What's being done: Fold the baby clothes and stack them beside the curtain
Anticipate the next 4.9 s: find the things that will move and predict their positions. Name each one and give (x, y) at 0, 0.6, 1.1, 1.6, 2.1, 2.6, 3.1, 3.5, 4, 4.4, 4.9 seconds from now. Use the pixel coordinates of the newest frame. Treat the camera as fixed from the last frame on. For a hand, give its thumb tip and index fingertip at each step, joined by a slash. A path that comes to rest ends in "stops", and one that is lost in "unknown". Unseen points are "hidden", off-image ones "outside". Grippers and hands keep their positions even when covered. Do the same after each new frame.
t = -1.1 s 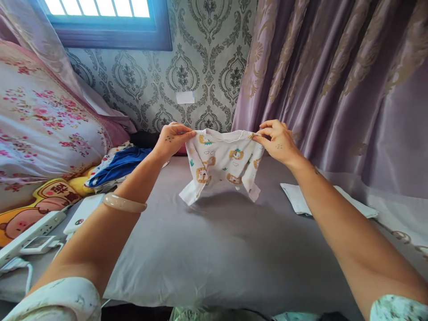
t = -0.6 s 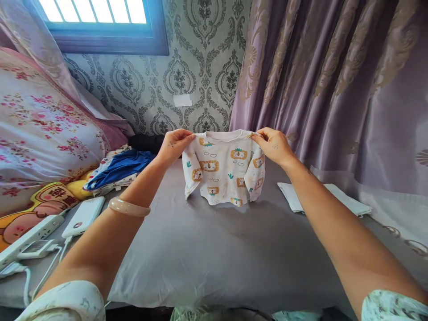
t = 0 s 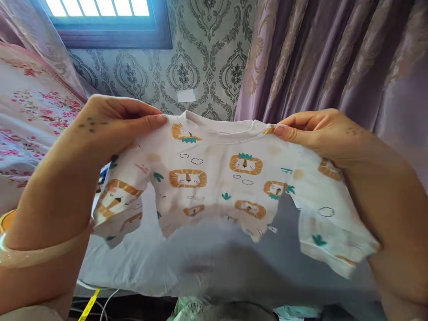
white lion-print baby shirt: (217, 183) (215, 224) (215, 206) (215, 198) (215, 198) (215, 196) stops
left hand: (168, 121)/(166, 121) (196, 179)/(196, 181) (197, 170)/(197, 172) (199, 166)/(199, 168) (209, 170)/(209, 171) (211, 173)/(208, 168) (231, 174)/(235, 172) (232, 174)/(236, 171) (241, 178)/(240, 173) stops
right hand: (272, 131)/(269, 135) (234, 182)/(235, 185) (230, 174)/(233, 175) (230, 168)/(232, 169) (224, 167)/(224, 168) (236, 164)/(235, 164) (251, 188)/(258, 193) (263, 188)/(258, 180) (277, 178)/(271, 177) (275, 175)/(272, 175) (270, 179)/(273, 178)

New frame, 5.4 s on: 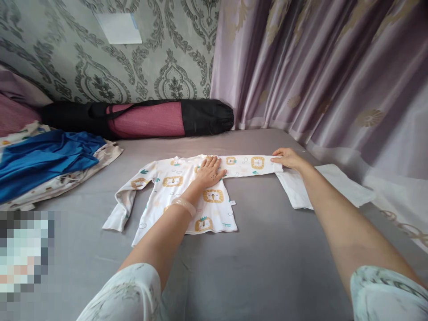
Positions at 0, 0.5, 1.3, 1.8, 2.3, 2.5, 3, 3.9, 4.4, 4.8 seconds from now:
right hand: (270, 161)/(271, 156) (221, 162)/(219, 157) (244, 167)/(252, 161) (211, 166)/(214, 157) (202, 167)/(205, 157) (176, 171)/(176, 161) (159, 170)/(167, 161) (154, 173)/(163, 162) (158, 172)/(163, 162) (161, 172)/(163, 162)

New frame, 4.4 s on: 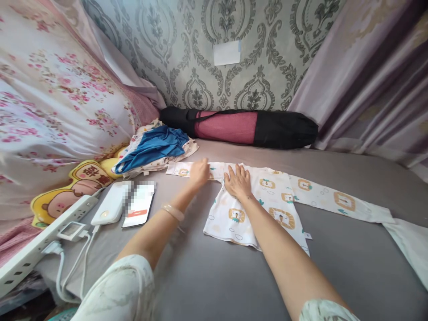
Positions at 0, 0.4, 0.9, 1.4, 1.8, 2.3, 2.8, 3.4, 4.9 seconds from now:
left hand: (207, 166)/(207, 162) (221, 174)/(217, 166) (187, 168)/(183, 162) (209, 180)/(206, 180) (223, 189)/(216, 196) (226, 187)/(221, 186) (223, 182)/(220, 183) (218, 189)/(215, 184) (249, 193)/(246, 183)
right hand: (226, 174)/(229, 167) (228, 175)/(229, 167) (227, 175)/(229, 167) (262, 188)/(260, 177) (296, 203)/(296, 209) (288, 203)/(288, 203) unknown

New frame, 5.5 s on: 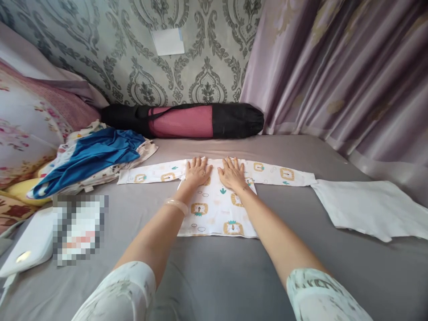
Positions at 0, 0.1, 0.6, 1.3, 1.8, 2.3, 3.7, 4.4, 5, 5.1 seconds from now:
left hand: (210, 168)/(205, 159) (210, 168)/(205, 159) (216, 189)/(210, 181) (200, 209)/(194, 194) (181, 215)/(182, 199) (206, 210)/(206, 195) (233, 199)/(228, 187) (240, 181)/(239, 178) (255, 180)/(249, 167) (252, 174)/(249, 167)
right hand: (219, 169)/(223, 160) (219, 170)/(223, 161) (221, 190)/(223, 177) (228, 213)/(230, 197) (247, 216)/(246, 199) (225, 216)/(223, 199) (303, 177)/(303, 174) (304, 146)/(305, 147) (306, 144)/(309, 140) (306, 144)/(309, 141)

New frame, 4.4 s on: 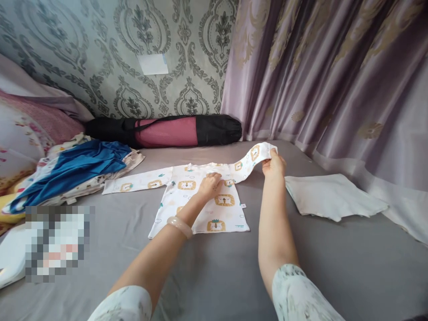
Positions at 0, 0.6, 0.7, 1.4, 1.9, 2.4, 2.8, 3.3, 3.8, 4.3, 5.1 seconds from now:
left hand: (223, 181)/(222, 179) (236, 180)/(231, 169) (233, 175)/(231, 169) (239, 177)/(232, 166) (230, 174)/(229, 169) (192, 165)/(192, 168) (190, 170)/(193, 165) (185, 175)/(187, 166) (185, 175)/(184, 166) (192, 177)/(189, 173) (186, 177)/(189, 176)
right hand: (271, 148)/(272, 148) (273, 146)/(274, 142) (272, 146)/(275, 143) (257, 141)/(256, 138) (231, 144)/(228, 145) (192, 172)/(190, 168) (233, 154)/(229, 154) (218, 173)/(221, 166) (216, 171)/(222, 165) (216, 170)/(224, 164) (198, 173)/(200, 166)

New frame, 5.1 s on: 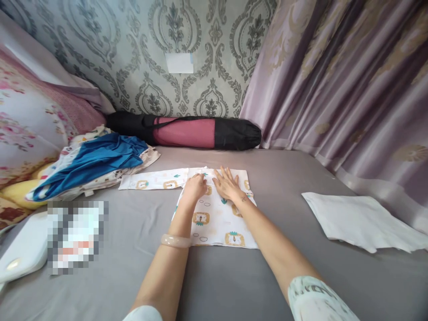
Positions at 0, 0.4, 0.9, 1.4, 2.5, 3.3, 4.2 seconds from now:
left hand: (203, 181)/(205, 180) (189, 173)/(189, 171) (172, 174)/(176, 174) (141, 177)/(128, 181) (142, 155)/(141, 156) (148, 148)/(147, 148) (156, 144)/(154, 148)
right hand: (215, 178)/(216, 171) (211, 179)/(212, 172) (197, 180)/(198, 173) (187, 180)/(193, 171) (187, 181)/(187, 177) (189, 170)/(188, 172) (194, 168)/(195, 165)

